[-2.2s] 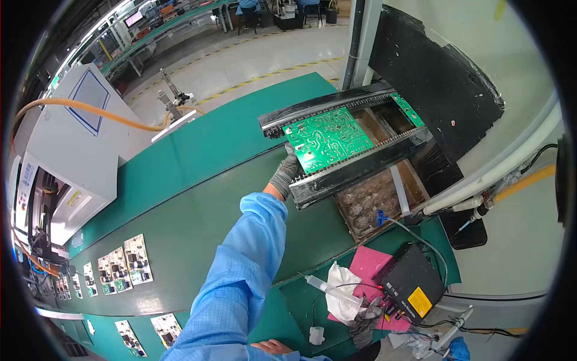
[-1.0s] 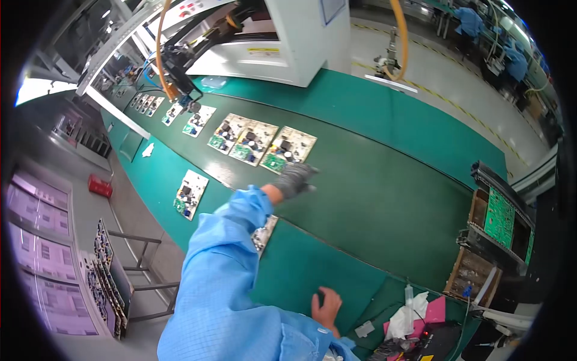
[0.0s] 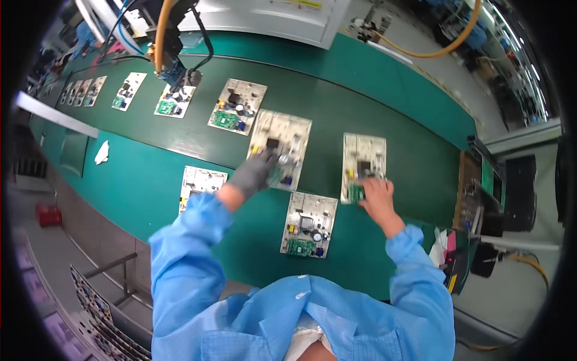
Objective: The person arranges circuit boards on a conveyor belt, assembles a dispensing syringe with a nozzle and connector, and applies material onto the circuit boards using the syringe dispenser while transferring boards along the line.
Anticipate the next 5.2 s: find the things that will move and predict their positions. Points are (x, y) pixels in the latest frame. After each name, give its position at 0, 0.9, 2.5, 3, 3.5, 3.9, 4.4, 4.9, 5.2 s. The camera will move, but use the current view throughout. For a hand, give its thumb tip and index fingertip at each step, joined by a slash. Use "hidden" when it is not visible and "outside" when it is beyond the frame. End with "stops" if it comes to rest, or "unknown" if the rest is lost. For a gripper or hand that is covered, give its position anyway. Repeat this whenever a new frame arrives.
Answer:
cream circuit board with components: (364, 168) (353, 232) stops
cream circuit board with components: (279, 150) (311, 226) stops
cream circuit board with components: (237, 106) (243, 106) (163, 185) stops
blue syringe connector with air hose: (467, 225) (467, 225) (467, 225) (467, 225) (467, 225) (467, 225) (467, 225) (475, 226) (475, 250)
metal tweezers: hidden hidden hidden hidden hidden hidden (462, 232) (478, 236) (478, 259)
small gray switch with black wire: (416, 270) (416, 270) (416, 270) (425, 266) (436, 261) (455, 266) (420, 278) (420, 278) hidden
left hand: (269, 181)/(277, 161) (227, 143)/(232, 116) (338, 196)/(339, 188) (426, 276)/(429, 260) (444, 266)/(438, 250) (455, 270)/(466, 251) (439, 263)/(446, 245) (469, 256)/(466, 237) (484, 261)/(481, 242)
right hand: (361, 204)/(360, 185) (348, 280)/(359, 264) (453, 292)/(460, 289) (485, 248)/(484, 247) (498, 243)/(498, 242) (475, 269)/(480, 262) (461, 237)/(464, 233) (475, 236)/(476, 234) (471, 256)/(471, 253)

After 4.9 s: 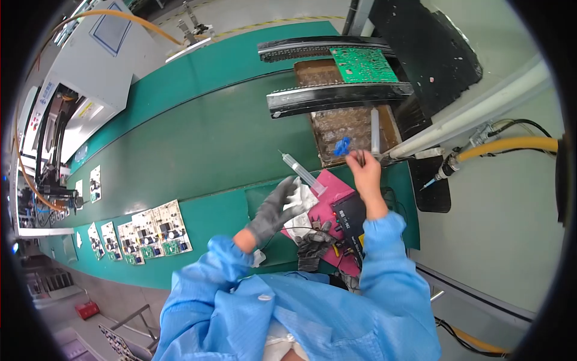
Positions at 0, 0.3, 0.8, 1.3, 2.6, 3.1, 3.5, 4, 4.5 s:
blue syringe connector with air hose: (343, 146) (324, 192) (306, 205) (309, 214) (307, 211) (311, 206) (306, 189) (297, 185) (292, 184)
metal tweezers: (357, 158) (351, 202) (345, 203) (333, 216) (336, 212) (333, 212) (325, 203) (313, 198) (322, 192)
left hand: (301, 210)/(292, 179) (329, 209)/(328, 172) (299, 207)/(317, 188) (308, 208)/(319, 207) (298, 205)/(315, 199) (307, 203)/(317, 196) (307, 195)/(308, 180) (303, 194)/(295, 174) (291, 194)/(289, 174)
right hand: (347, 162)/(350, 158) (318, 206)/(320, 199) (345, 210)/(349, 196) (347, 217)/(350, 214) (348, 212)/(354, 205) (349, 219)/(351, 217) (331, 209)/(333, 208) (318, 205)/(312, 207) (327, 200)/(324, 199)

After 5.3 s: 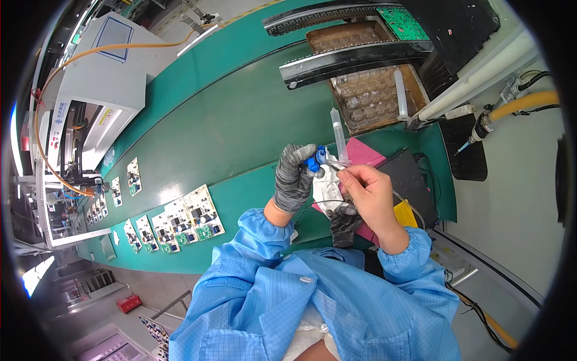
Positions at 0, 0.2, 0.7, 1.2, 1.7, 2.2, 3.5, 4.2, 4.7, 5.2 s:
clear empty syringe barrel: (340, 136) (340, 136) (340, 136) (340, 136) (340, 136) (340, 136) (307, 145) (266, 179) (288, 212) (264, 181)
blue syringe connector with air hose: (316, 159) (320, 160) (309, 157) (314, 167) (316, 159) (309, 155) (313, 187) stops
metal tweezers: (336, 165) (339, 164) (343, 160) (372, 101) (373, 108) (369, 110) hidden (386, 128) stops
small dispensing needle tip: (333, 106) (333, 106) (333, 106) (333, 106) (333, 106) (333, 106) (334, 129) (308, 197) hidden hidden
left hand: (319, 170)/(312, 150) (322, 168)/(316, 149) (300, 162)/(308, 144) (307, 172)/(314, 156) (309, 162)/(317, 149) (300, 157)/(311, 147) (309, 155)/(304, 142) (273, 187)/(282, 174) (299, 205)/(299, 201) (266, 179)/(269, 167)
right hand: (341, 175)/(340, 176) (348, 170)/(344, 171) (351, 168)/(350, 164) (374, 109)/(376, 101) (379, 116)/(381, 112) (379, 118)/(378, 111) (358, 115)/(357, 110) (321, 190)/(322, 189) (344, 166)/(345, 164) (355, 147)/(357, 147)

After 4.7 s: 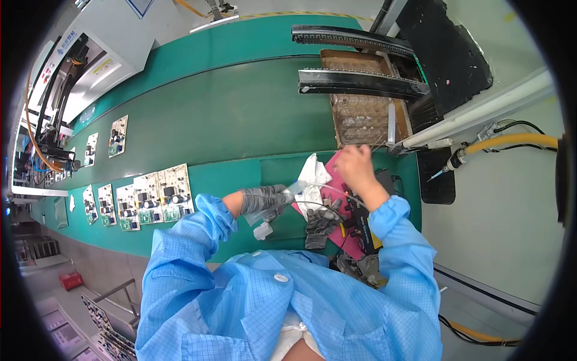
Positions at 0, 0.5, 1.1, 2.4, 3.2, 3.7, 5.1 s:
clear empty syringe barrel: (275, 203) (265, 166) (250, 157) (297, 142) (300, 145) (297, 145) (295, 146)
blue syringe connector with air hose: (299, 186) (299, 186) (299, 186) (320, 147) hidden hidden hidden
left hand: (289, 198)/(288, 195) (268, 164)/(270, 155) (253, 154)/(250, 144) (301, 151)/(308, 137) (306, 151)/(308, 139) (267, 160)/(254, 143) (264, 238)/(255, 223)
right hand: (337, 170)/(338, 168) (344, 158)/(344, 159) (323, 183)/(326, 181) (318, 162)/(322, 134) (306, 150)/(305, 130) (303, 146)/(307, 135) (299, 146)/(302, 135)

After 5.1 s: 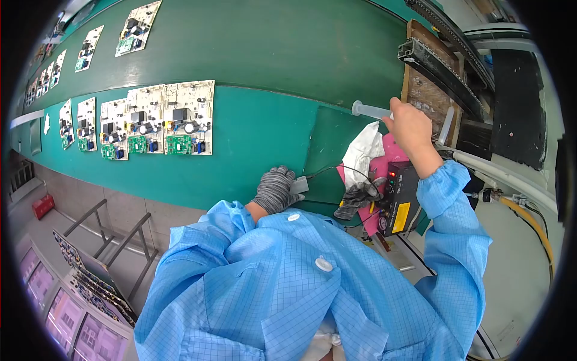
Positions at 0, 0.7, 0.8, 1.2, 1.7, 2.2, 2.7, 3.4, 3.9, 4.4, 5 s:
clear empty syringe barrel: (376, 113) (374, 110) (374, 111) (375, 113) (375, 115) (375, 115) (376, 117) (358, 118) (306, 96) (308, 103) (320, 98)
blue syringe connector with air hose: hidden hidden hidden hidden hidden hidden hidden (386, 159) (364, 137) stops
small white syringe piston: hidden hidden hidden hidden hidden hidden hidden (361, 109) (361, 109) (361, 109) (373, 109)
left hand: (300, 200)/(290, 178) (300, 196)/(294, 173) (299, 197)/(294, 173) (297, 198)/(293, 175) (297, 196)/(293, 174) (297, 197)/(294, 174) (299, 203)/(295, 165) (374, 127)/(376, 125) (308, 78)/(311, 87) (299, 85)/(308, 88) (306, 80)/(320, 85)
right hand: (388, 120)/(397, 111) (388, 116)/(396, 107) (388, 117)/(396, 108) (387, 123)/(397, 115) (387, 126)/(398, 117) (387, 126)/(397, 118) (389, 128)/(400, 120) (383, 158)/(389, 144) (373, 151)/(371, 141) (383, 118)/(392, 111) (376, 113)/(386, 104)

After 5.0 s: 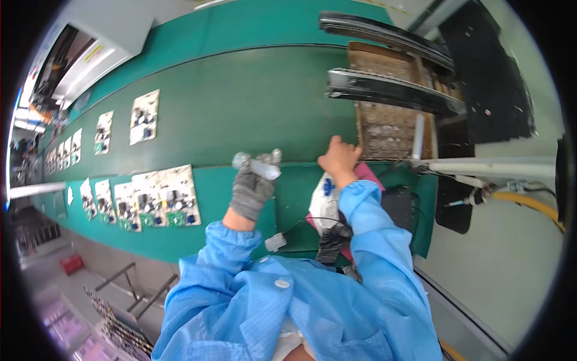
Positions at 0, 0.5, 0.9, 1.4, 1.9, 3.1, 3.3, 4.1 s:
clear empty syringe barrel: (257, 167) (262, 164) (265, 162) (375, 148) (383, 126) (394, 133) (397, 134) (391, 143)
whitish filled syringe barrel: (418, 137) (418, 137) (418, 137) (418, 137) (418, 137) (422, 129) (423, 143) (297, 202)
small white syringe piston: (331, 151) (339, 148) (345, 145) (402, 143) stops
left hand: (242, 156)/(254, 156) (250, 153)/(261, 153) (255, 149)/(265, 152) (386, 162)/(378, 161) (390, 136)/(380, 130) (399, 144)/(390, 129) (407, 144)/(398, 132) (327, 206)/(325, 189)
right hand: (329, 157)/(337, 144) (331, 158)/(339, 147) (349, 150)/(353, 140) (405, 146)/(407, 141) (407, 145)/(413, 139) (417, 139)/(429, 130) (420, 151)/(434, 139) (346, 202)/(357, 208)

